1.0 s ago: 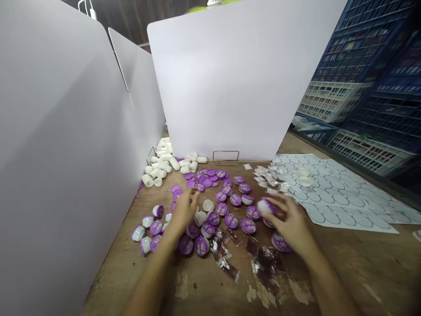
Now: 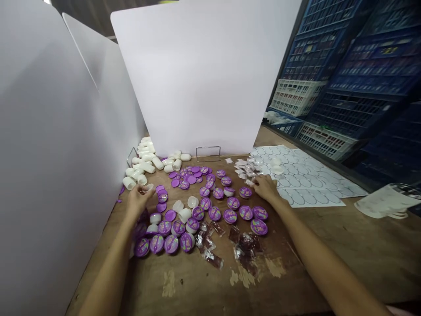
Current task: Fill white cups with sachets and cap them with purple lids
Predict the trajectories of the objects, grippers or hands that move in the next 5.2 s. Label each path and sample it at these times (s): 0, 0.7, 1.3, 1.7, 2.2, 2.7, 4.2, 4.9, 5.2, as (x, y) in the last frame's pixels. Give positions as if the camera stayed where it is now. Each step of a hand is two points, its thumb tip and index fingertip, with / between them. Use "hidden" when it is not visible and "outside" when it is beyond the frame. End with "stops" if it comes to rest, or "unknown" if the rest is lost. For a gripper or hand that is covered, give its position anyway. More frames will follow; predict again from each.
white plastic cup: (149, 189) (181, 217) (179, 228) (143, 231) (131, 236) (136, 236) (172, 219) (180, 211) (181, 212)
purple lid: hidden hidden hidden hidden hidden hidden (173, 218) (182, 206) (183, 207)
small white sachet: (251, 183) (186, 212) (185, 224) hidden hidden hidden hidden hidden hidden
clear dark red sachet: hidden hidden (195, 216) (156, 221) (143, 230) (148, 229) hidden hidden hidden
left hand: (156, 188)/(148, 188) (190, 212)/(190, 203) (188, 219)/(188, 216) (153, 219)/(155, 214) (148, 233)/(142, 219) (146, 223)/(148, 221) (178, 215)/(174, 204) (181, 210)/(178, 207) (182, 212)/(180, 208)
right hand: (252, 184)/(252, 184) (195, 216)/(188, 219) (201, 221)/(199, 223) (165, 207)/(160, 211) (166, 198)/(163, 197) (170, 202)/(169, 197) (181, 225)/(175, 217) (186, 214)/(181, 200) (187, 215)/(178, 200)

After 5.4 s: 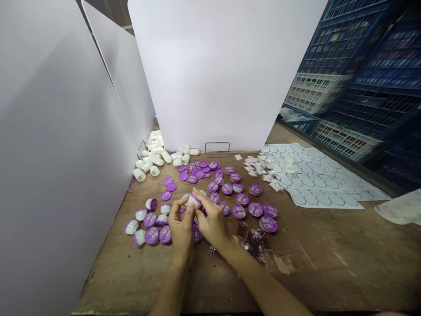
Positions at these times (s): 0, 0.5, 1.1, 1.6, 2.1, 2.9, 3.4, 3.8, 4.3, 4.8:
white plastic cup: (194, 203) (193, 202) (283, 205) (278, 208) (274, 206) stops
white plastic cup: hidden (153, 172) (153, 172) (158, 168) (169, 175) (203, 194) (193, 204) (194, 207) (194, 211) (161, 213)
purple lid: (196, 198) (195, 199) (286, 204) (279, 207) (274, 204) stops
small white sachet: hidden hidden hidden hidden hidden (232, 179) (193, 204) (194, 206) (195, 210) hidden
clear dark red sachet: hidden hidden hidden hidden hidden hidden hidden (241, 230) (227, 215) (164, 208)
left hand: (192, 202)/(189, 198) (197, 202)/(194, 199) (162, 187)/(159, 180) (155, 168)/(156, 167) unknown
right hand: (197, 207)/(189, 190) (199, 204)/(189, 190) (269, 203)/(278, 200) (270, 205)/(272, 201) (267, 188)/(268, 185) (241, 180)/(237, 180) (240, 225)/(239, 229) (245, 230)/(244, 228) (229, 213)/(231, 217) (168, 211)/(165, 212)

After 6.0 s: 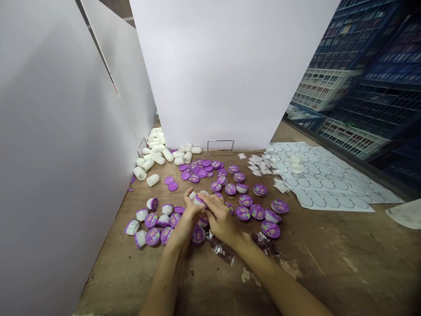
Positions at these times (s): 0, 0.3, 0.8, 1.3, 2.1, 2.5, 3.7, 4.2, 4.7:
white plastic cup: (199, 201) (203, 199) (200, 200) (193, 199) hidden hidden hidden hidden (203, 183)
white plastic cup: (151, 181) (151, 181) (151, 181) (151, 181) (151, 180) (160, 177) (160, 177) (150, 183) (189, 195)
white plastic cup: hidden hidden hidden hidden (156, 178) (165, 176) (166, 177) (166, 192) (166, 192)
purple lid: (200, 199) (206, 195) (202, 195) (195, 195) hidden hidden hidden hidden (203, 182)
left hand: (204, 202)/(194, 188) (206, 201)/(200, 198) (202, 201)/(198, 199) (192, 200)/(188, 197) (161, 179)/(157, 178) (162, 177)/(159, 173) (159, 173)/(163, 180) (151, 178)/(149, 179) (193, 188)/(192, 188)
right hand: (206, 208)/(195, 194) (207, 205)/(202, 190) (204, 203)/(196, 188) (194, 207)/(190, 193) (190, 183)/(188, 175) (176, 174)/(175, 169) (162, 178)/(163, 175) (189, 174)/(191, 173) (243, 168)/(245, 170)

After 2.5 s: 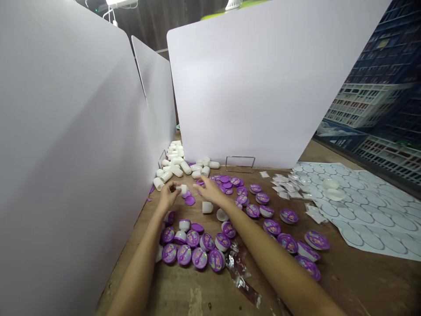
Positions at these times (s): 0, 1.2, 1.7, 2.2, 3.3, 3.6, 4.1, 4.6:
white plastic cup: (180, 189) (181, 189) (173, 195) (213, 212) (222, 229) (188, 223) (181, 223) (218, 222)
white plastic cup: (185, 189) (187, 189) (185, 205) stops
purple lid: hidden hidden (193, 200) (193, 200) (193, 200) (193, 200) (190, 193) (216, 214)
clear dark red sachet: hidden hidden hidden hidden (222, 225) (187, 221) (182, 220) hidden
left hand: (182, 189)/(180, 185) (181, 186)/(184, 192) (174, 190)/(171, 191) (216, 206)/(213, 204) (221, 220)/(225, 219) (192, 215)/(192, 213) (185, 215)/(183, 212) (214, 214)/(214, 205)
right hand: (196, 187)/(195, 182) (184, 190)/(185, 188) (209, 189)/(211, 188) (269, 188)/(272, 191) (225, 226)/(220, 229) (200, 206)/(195, 203) (194, 197)/(187, 193) (219, 228)/(213, 208)

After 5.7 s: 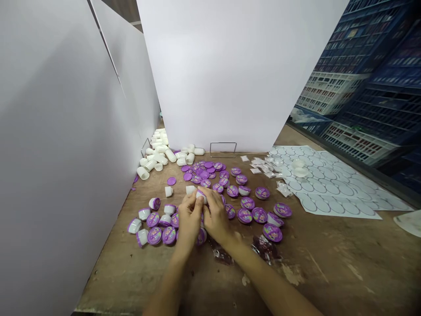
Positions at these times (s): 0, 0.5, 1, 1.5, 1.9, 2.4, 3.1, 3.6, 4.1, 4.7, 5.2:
white plastic cup: (201, 197) (155, 185) stops
white plastic cup: (169, 191) (169, 191) (171, 190) (177, 184) (212, 202) (197, 207) (199, 213) (183, 210) (161, 207) (181, 204) (189, 199)
purple lid: (202, 193) (156, 184) stops
purple lid: (171, 181) (171, 181) (171, 181) (171, 181) (171, 181) (171, 181) (171, 181) (171, 181) (170, 182) (182, 200) (191, 195)
small white sachet: hidden hidden (283, 188) (283, 184) (216, 201) hidden hidden hidden hidden hidden hidden
clear dark red sachet: hidden hidden hidden hidden hidden (220, 233) (204, 211) (185, 209) (163, 206) hidden hidden
left hand: (204, 196)/(206, 192) (157, 186)/(154, 187) (171, 193)/(170, 186) (181, 187)/(179, 182) (218, 209)/(210, 189) (198, 199)/(197, 195) (210, 216)/(203, 198) (185, 204)/(180, 200) (168, 200)/(164, 197) (180, 196)/(182, 196) (191, 195)/(190, 187)
right hand: (203, 201)/(194, 188) (240, 181)/(234, 181) (230, 219)/(225, 216) (281, 189)/(280, 188) (212, 199)/(217, 201) (221, 224)/(220, 226) (205, 212)/(208, 215) (190, 208)/(189, 212) (171, 179)/(167, 178) (186, 212)/(176, 195) (194, 205)/(186, 188)

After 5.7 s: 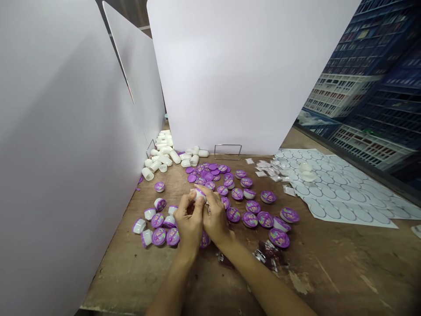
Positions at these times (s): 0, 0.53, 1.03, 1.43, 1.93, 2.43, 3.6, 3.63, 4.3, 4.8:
white plastic cup: (199, 196) (180, 187) (154, 186) stops
white plastic cup: (211, 199) (211, 199) (197, 192) (200, 196) (204, 205) (205, 211) (196, 202) (198, 202) (206, 202) (208, 191)
purple lid: (201, 192) (182, 184) hidden hidden hidden hidden hidden hidden hidden hidden
purple lid: hidden hidden hidden hidden hidden hidden (196, 198) (197, 198) (208, 198) (211, 189)
small white sachet: (289, 190) (289, 190) (289, 190) (256, 196) (205, 205) hidden hidden hidden hidden hidden
clear dark red sachet: hidden hidden hidden (229, 222) (229, 219) (206, 208) hidden hidden hidden hidden
left hand: (202, 197)/(202, 198) (185, 188)/(184, 185) (206, 194)/(201, 182) (198, 188)/(198, 191) (203, 196)/(204, 196) (203, 203)/(207, 203) (196, 198)/(197, 195) (198, 198)/(198, 195) (208, 200)/(204, 195) (196, 189)/(195, 184)
right hand: (202, 198)/(195, 184) (211, 186)/(204, 177) (201, 185)/(200, 190) unknown

